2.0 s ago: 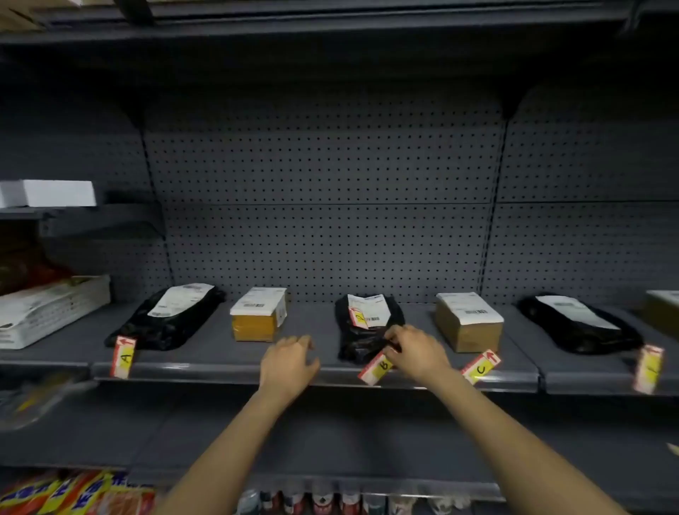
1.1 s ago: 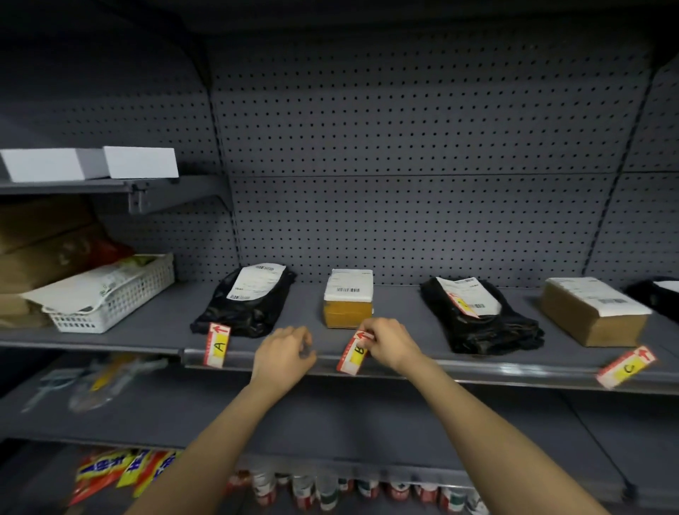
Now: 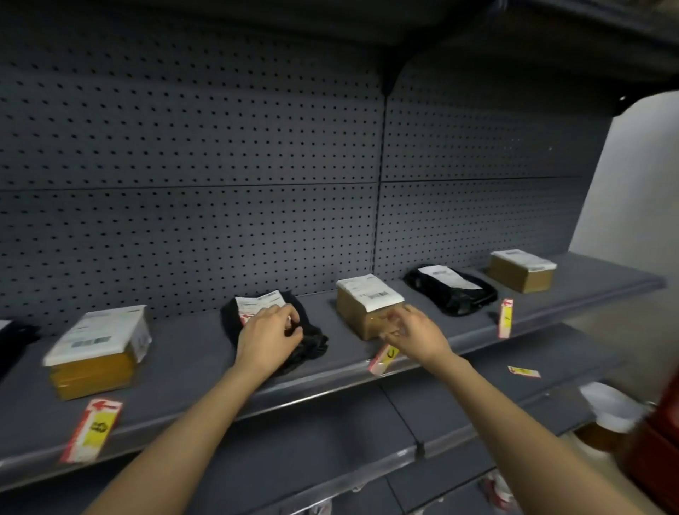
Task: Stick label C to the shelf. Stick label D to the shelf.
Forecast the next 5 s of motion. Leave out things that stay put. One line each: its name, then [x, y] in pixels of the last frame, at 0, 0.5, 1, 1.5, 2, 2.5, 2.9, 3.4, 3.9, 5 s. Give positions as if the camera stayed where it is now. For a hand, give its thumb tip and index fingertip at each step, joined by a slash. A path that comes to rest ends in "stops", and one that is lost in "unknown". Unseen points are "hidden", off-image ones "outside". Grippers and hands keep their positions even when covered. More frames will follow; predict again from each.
red and yellow label C: [384, 358] [379, 356] [289, 379] stops
red and yellow label D: [245, 317] [245, 317] [245, 317] [245, 317] [256, 327] [257, 314] [357, 310] [402, 334] [400, 325] [405, 341]
left hand: [300, 327]/[297, 321] [346, 342]/[343, 336] [225, 375]/[221, 369] [219, 369]/[215, 363] [228, 322]/[223, 319] [226, 321]/[224, 317] [329, 338]/[327, 327] [387, 378]/[388, 357] [388, 378]/[385, 357] [422, 351]/[419, 346]
right hand: [383, 336]/[383, 319] [380, 349]/[380, 345] [288, 375]/[290, 372] [269, 354]/[280, 355] [257, 337]/[252, 304] [257, 308]/[260, 296] [361, 304]/[362, 295] [408, 328]/[407, 321] [408, 318]/[407, 310] [425, 338]/[421, 322]

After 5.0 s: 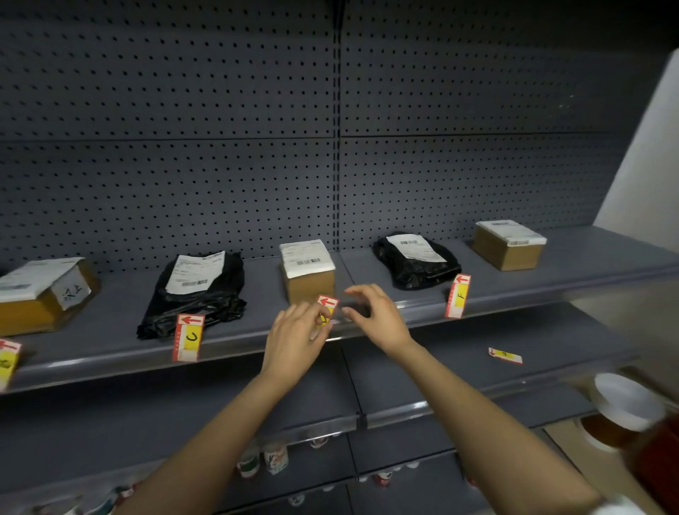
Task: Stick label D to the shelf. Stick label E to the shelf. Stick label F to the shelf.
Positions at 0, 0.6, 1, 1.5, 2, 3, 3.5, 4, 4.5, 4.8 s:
red and yellow label E: [505, 356] [505, 356] [505, 356] [505, 356] [504, 356] [512, 344] [461, 288] [456, 279] [446, 290] [440, 301]
left hand: [329, 324]/[328, 318] [488, 356]/[489, 348] [565, 385]/[563, 377] [529, 374]/[526, 368] [494, 366]/[492, 361] [508, 354]/[503, 343] [452, 322]/[441, 305] [441, 319]/[438, 298] [438, 324]/[438, 311] [439, 322]/[437, 313]
right hand: [343, 310]/[344, 293] [509, 344]/[506, 330] [600, 376]/[593, 365] [557, 371]/[550, 362] [510, 364]/[512, 349] [520, 358]/[514, 351] [470, 296]/[463, 284] [460, 281]/[463, 271] [450, 288]/[455, 281] [443, 297]/[447, 290]

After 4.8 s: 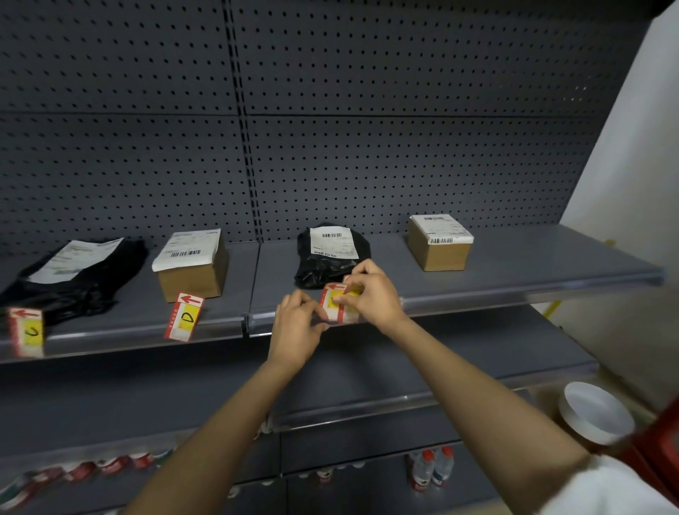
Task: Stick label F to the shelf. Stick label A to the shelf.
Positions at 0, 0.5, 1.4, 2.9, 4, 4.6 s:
red and yellow label F: [350, 310] [352, 300] [474, 289] hidden hidden hidden
left hand: [325, 327]/[323, 316] [326, 321]/[333, 313] [451, 301]/[458, 291] outside outside outside
right hand: [334, 299]/[342, 290] [354, 287]/[359, 273] [483, 278]/[479, 276] outside outside outside

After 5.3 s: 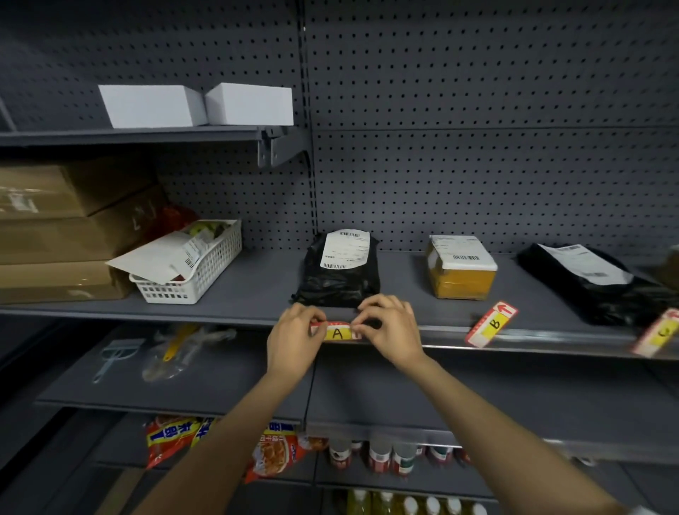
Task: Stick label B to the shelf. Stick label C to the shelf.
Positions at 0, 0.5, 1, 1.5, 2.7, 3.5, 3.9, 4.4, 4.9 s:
red and yellow label B: [491, 325] [491, 325] [479, 336] [481, 341] [447, 339] stops
red and yellow label C: [658, 333] [658, 333] [658, 333] [658, 333] [648, 337] [623, 345] [629, 349] [611, 347] [611, 347]
left hand: [324, 326]/[324, 322] [331, 328]/[329, 323] [465, 332]/[463, 315] [467, 342]/[472, 326] [634, 353]/[636, 326] [659, 366]/[644, 327] [666, 363]/[654, 329] outside outside
right hand: [353, 326]/[353, 324] [362, 333]/[360, 328] [497, 325]/[489, 313] [519, 335]/[510, 336] [677, 329]/[664, 306] outside outside outside outside

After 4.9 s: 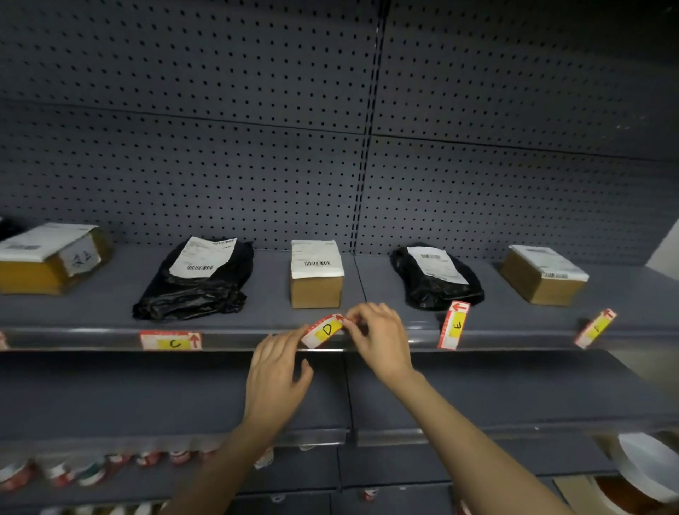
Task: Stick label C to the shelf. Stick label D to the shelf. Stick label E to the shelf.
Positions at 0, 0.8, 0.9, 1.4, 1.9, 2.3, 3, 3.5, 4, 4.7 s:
red and yellow label D: [323, 330] [300, 340] [303, 340] [316, 342] [303, 342] stops
red and yellow label E: [454, 325] [454, 325] [454, 325] [454, 325] [449, 326] [467, 340] [462, 341] [457, 341] stops
red and yellow label F: [595, 328] [595, 328] [595, 328] [595, 328] [595, 328] [595, 328] [595, 328] [589, 331] [595, 338] [575, 340]
left hand: [304, 364]/[305, 328] [281, 365]/[287, 327] [285, 365]/[291, 327] [307, 361]/[311, 327] [439, 361]/[440, 315] [464, 365]/[458, 323] [464, 365]/[463, 325] [592, 361]/[586, 322] [606, 368]/[600, 329] [588, 368]/[582, 326]
right hand: [345, 322]/[349, 322] [323, 352]/[316, 325] [329, 355]/[322, 331] [355, 357]/[347, 331] [464, 324]/[456, 303] [500, 333]/[493, 330] [502, 345]/[489, 332] [613, 345]/[601, 320] [638, 344]/[628, 326] [609, 331]/[602, 329]

